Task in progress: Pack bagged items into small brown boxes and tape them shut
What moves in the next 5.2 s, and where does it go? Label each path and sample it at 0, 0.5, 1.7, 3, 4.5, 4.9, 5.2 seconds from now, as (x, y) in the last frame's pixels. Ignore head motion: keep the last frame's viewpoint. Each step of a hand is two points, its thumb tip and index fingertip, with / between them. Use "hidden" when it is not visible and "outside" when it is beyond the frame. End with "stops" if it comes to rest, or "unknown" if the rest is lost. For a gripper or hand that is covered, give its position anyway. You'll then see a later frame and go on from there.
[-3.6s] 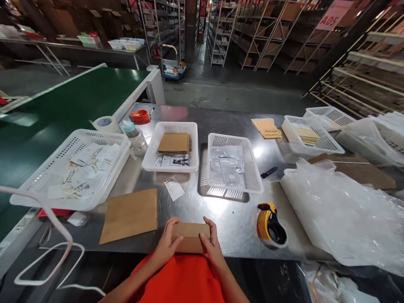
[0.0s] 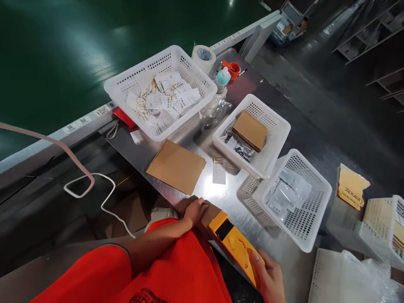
small brown cardboard box: (208, 215) (208, 215) (222, 232) (214, 219) (207, 221) (216, 224) (261, 258)
yellow tape dispenser: (235, 244) (233, 244) (249, 274) (215, 229) (270, 272) stops
clear bagged item with barcode label: (287, 194) (287, 194) (287, 194) (287, 194) (286, 202) (284, 198) (290, 229)
left hand: (206, 205)/(206, 207) (193, 232)/(206, 207) (207, 235)/(224, 214) (218, 241)/(232, 229) (196, 210)/(197, 197) (196, 213)/(193, 202) (234, 220)/(243, 206)
right hand: (251, 251)/(257, 270) (251, 250)/(256, 269) (270, 287)/outside (240, 242)/(238, 247) (296, 222)/(299, 219) (287, 202)/(289, 205) (298, 235)/(298, 227)

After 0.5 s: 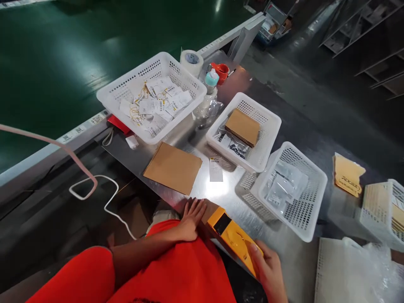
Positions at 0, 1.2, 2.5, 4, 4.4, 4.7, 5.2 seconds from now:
small brown cardboard box: (207, 213) (221, 228) (213, 216) (207, 219) (216, 222) (260, 249) (239, 245)
yellow tape dispenser: (234, 239) (248, 266) (213, 225) (274, 266) stops
clear bagged item with barcode label: (283, 187) (283, 187) (283, 187) (282, 193) (280, 191) (285, 219) (240, 254)
left hand: (193, 231)/(205, 205) (206, 233)/(221, 211) (218, 237)/(231, 225) (195, 209)/(195, 197) (195, 212)/(191, 202) (230, 214)/(237, 200) (239, 253)/(236, 245)
right hand: (248, 242)/(255, 260) (269, 276)/(275, 294) (239, 237)/(238, 242) (293, 212)/(295, 209) (283, 194)/(285, 196) (293, 224)/(293, 216) (241, 256)/(243, 239)

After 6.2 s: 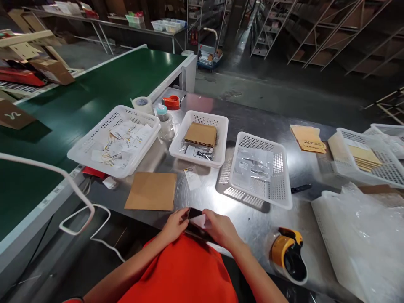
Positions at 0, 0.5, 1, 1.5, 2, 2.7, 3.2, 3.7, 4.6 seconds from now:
small brown cardboard box: (199, 226) (203, 225) (199, 223) (199, 223) (199, 223) (199, 223) (199, 223) (199, 223) (209, 221)
clear bagged item with barcode label: (199, 221) (220, 216) (227, 227) (225, 232) (227, 230) (229, 233) (227, 234) (235, 225) hidden
left hand: (186, 220)/(191, 209) (188, 222)/(191, 212) (188, 199)/(191, 190) (185, 199)/(193, 187) (186, 200)/(194, 188) (185, 199)/(192, 187) (185, 199)/(193, 187) (190, 195)/(189, 197) (183, 228)/(192, 216)
right hand: (209, 227)/(201, 215) (222, 212)/(228, 200) (236, 219)/(242, 219) (237, 223)/(244, 227) (239, 224)/(245, 224) (240, 226)/(245, 225) (239, 225)/(244, 225) (238, 231)/(253, 224) unknown

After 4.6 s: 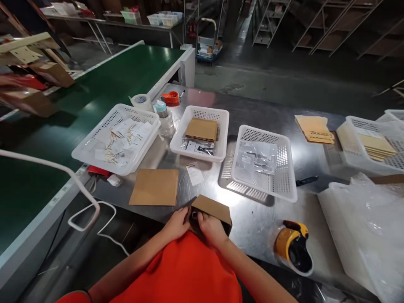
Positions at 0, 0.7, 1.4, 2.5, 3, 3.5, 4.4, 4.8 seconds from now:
small brown cardboard box: (211, 215) (204, 228) (204, 229) (204, 229) (204, 230) (206, 227) (212, 225) (212, 229)
yellow tape dispenser: (293, 247) (293, 247) (293, 247) (293, 247) (293, 247) (293, 247) (297, 246) (231, 231)
left hand: (186, 222)/(195, 211) (189, 221)/(192, 204) (191, 221)/(194, 210) (193, 221)/(194, 210) (189, 220)/(195, 220) (196, 223)/(198, 213) (193, 232)/(206, 222) (200, 233)/(209, 227)

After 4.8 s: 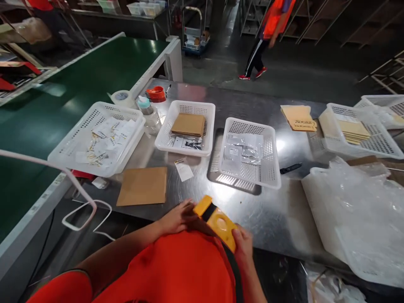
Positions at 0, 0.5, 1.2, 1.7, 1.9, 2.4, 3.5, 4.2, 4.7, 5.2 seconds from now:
small brown cardboard box: (199, 222) (184, 215) (184, 215) (187, 215) (188, 215) (190, 215) (177, 208) (179, 208) (189, 203) (212, 216)
yellow tape dispenser: (217, 222) (202, 221) (199, 221) (198, 218) (197, 219) (197, 219) (223, 227) (219, 223) (237, 222) (244, 218)
left hand: (189, 227)/(198, 221) (183, 215)/(187, 215) (181, 202)/(180, 207) (183, 205)/(185, 210) (186, 205)/(187, 209) (189, 234)/(189, 203) (195, 227)/(205, 205) (201, 225)/(202, 211) (216, 228)/(222, 211) (222, 235)/(226, 208)
right hand: (234, 229)/(229, 237) (217, 221)/(224, 233) (215, 219)/(225, 231) (212, 217)/(223, 230) (213, 216)/(224, 229) (213, 216)/(224, 230) (227, 228)/(232, 236) (217, 222)/(220, 225) (233, 208)/(243, 216) (242, 233)/(244, 230)

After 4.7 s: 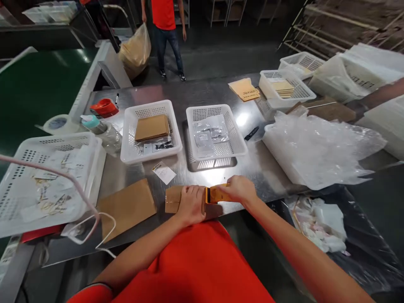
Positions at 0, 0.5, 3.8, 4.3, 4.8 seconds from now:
small brown cardboard box: (177, 199) (203, 199) (232, 167) stops
yellow tape dispenser: (220, 194) (225, 188) hidden hidden (269, 163)
small brown cardboard box: hidden hidden (171, 200) (180, 202) (188, 204)
right hand: (216, 184)/(226, 187) (230, 200)/(232, 197) (188, 178)/(188, 179) (193, 170)/(192, 165) (197, 191)/(195, 185)

